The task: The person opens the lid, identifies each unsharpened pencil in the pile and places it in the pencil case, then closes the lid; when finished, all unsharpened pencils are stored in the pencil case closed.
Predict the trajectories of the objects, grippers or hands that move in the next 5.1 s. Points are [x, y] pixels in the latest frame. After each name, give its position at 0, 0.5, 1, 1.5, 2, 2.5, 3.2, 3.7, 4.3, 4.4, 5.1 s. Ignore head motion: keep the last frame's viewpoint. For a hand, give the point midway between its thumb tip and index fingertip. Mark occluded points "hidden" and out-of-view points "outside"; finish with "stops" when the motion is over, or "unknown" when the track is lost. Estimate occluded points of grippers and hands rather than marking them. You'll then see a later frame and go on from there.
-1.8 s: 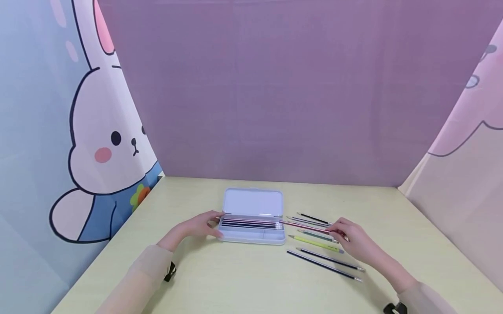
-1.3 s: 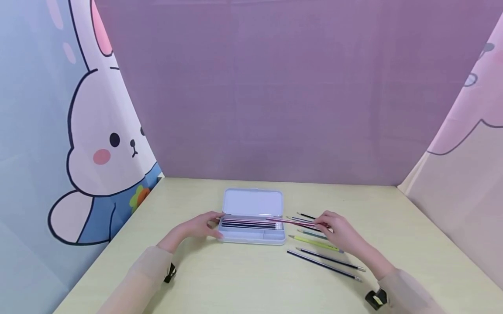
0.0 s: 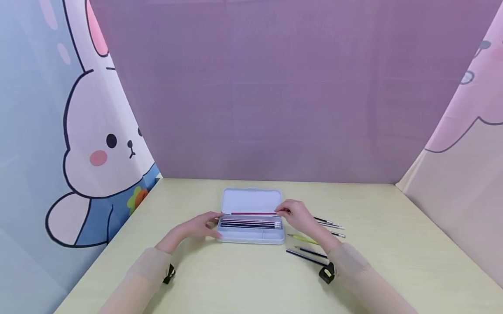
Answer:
red pencil: [257, 214] [249, 217] stops
right hand: [275, 214] [267, 216] [264, 219] [261, 220] [264, 217] [271, 217] [288, 224] [306, 231] [327, 253] [330, 257] [338, 276]

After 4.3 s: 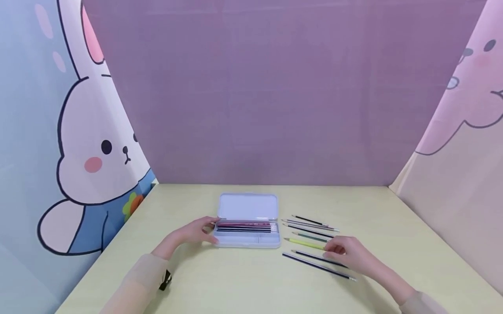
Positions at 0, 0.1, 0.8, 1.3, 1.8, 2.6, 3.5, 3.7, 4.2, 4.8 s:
dark blue pencil: [318, 267] [318, 267] [318, 267] [317, 260] [309, 241] [286, 225] [263, 220] [257, 220] [247, 223] [245, 228]
right hand: [322, 255] [326, 259] [334, 278] [335, 267] [328, 249] [305, 232] [281, 223] [276, 223] [265, 224] [259, 226]

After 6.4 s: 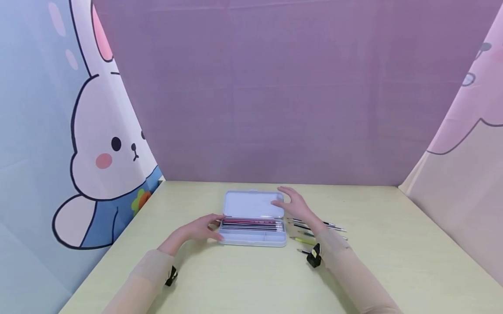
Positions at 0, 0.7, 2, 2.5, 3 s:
pale lavender pencil case with hinged lid: [253, 219] [253, 219] [253, 230] stops
right hand: [274, 195] [278, 195] [276, 223] [273, 227] [272, 228]

